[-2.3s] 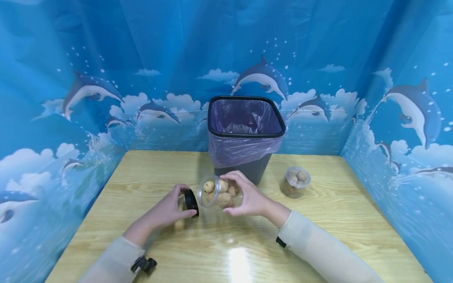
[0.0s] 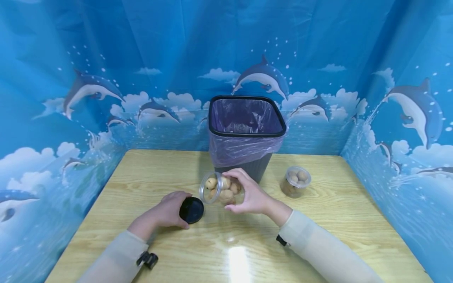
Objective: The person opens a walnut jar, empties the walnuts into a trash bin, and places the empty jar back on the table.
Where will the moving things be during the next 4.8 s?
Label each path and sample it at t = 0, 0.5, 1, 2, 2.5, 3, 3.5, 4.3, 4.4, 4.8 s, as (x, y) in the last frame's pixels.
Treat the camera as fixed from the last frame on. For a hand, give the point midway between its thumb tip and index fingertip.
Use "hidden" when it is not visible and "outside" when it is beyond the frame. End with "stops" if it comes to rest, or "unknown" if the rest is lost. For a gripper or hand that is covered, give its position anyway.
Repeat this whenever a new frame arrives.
clear plastic jar: (222, 190) (222, 190) (223, 190) (225, 190) (225, 190) (226, 189) (228, 189) (235, 182) (238, 180) (251, 171)
bunch of walnuts: (222, 189) (223, 190) (223, 190) (225, 190) (225, 190) (226, 189) (228, 189) (235, 182) (238, 181) (251, 172)
left hand: (189, 211) (189, 211) (191, 204) (194, 157) (198, 136) (207, 131) (217, 131) stops
right hand: (224, 191) (224, 191) (225, 191) (227, 191) (228, 192) (228, 192) (230, 192) (239, 186) (241, 183) (254, 174)

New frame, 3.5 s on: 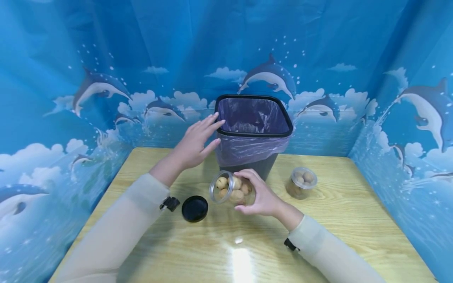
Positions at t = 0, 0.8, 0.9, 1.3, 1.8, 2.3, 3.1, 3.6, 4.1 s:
clear plastic jar: (233, 189) (240, 182) (243, 180) (256, 171) (276, 155) (296, 135) (304, 113) (299, 108) (294, 111)
bunch of walnuts: (233, 189) (240, 182) (243, 181) (256, 172) (277, 155) (297, 135) (304, 114) (299, 110) (294, 113)
right hand: (235, 191) (244, 186) (246, 184) (260, 174) (281, 156) (302, 136) (306, 114) (300, 108) (293, 112)

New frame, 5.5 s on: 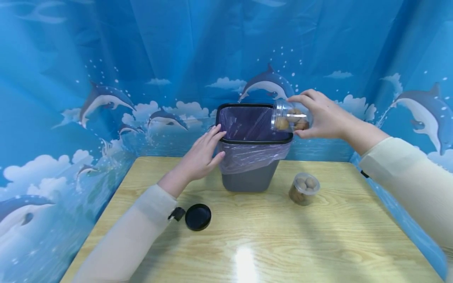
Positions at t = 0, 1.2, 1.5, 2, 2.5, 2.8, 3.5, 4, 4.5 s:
bunch of walnuts: (292, 121) (291, 123) (290, 123) (289, 123) (278, 124) hidden hidden hidden hidden

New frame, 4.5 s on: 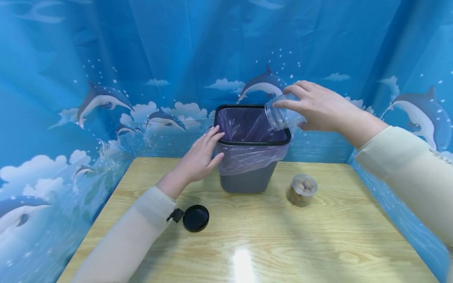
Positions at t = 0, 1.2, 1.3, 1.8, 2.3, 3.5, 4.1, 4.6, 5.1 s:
clear plastic jar: (285, 112) (285, 117) (284, 112) (288, 118) (290, 117) (298, 121) (298, 132) (291, 149) (286, 165)
right hand: (286, 117) (287, 121) (286, 118) (292, 123) (292, 122) (296, 128) (295, 140) (289, 154) (286, 169)

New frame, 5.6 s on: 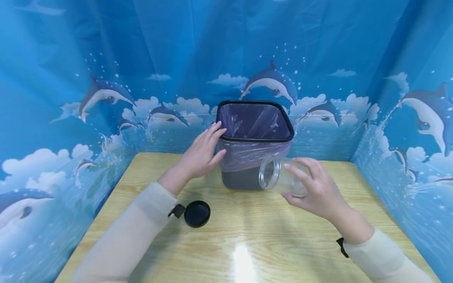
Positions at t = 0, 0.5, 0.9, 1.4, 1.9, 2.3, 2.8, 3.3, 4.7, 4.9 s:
clear plastic jar: (283, 176) (278, 185) (272, 192) (265, 195) (261, 196) stops
right hand: (284, 180) (279, 189) (273, 195) (267, 197) (263, 198) (261, 200) stops

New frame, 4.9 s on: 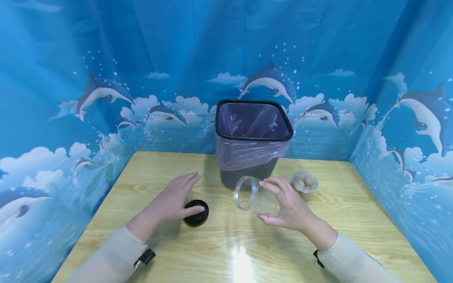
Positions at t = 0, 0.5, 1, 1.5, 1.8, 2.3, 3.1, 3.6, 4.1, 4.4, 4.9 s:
black jar lid: (196, 213) (196, 213) (196, 213) (196, 212) (197, 212) (197, 212) (200, 209) (207, 203) (213, 200) (218, 198) (219, 198)
left hand: (202, 191) (200, 201) (197, 208) (195, 211) (196, 212) (196, 213) (199, 209) (205, 203) (212, 199) (217, 199) (219, 199)

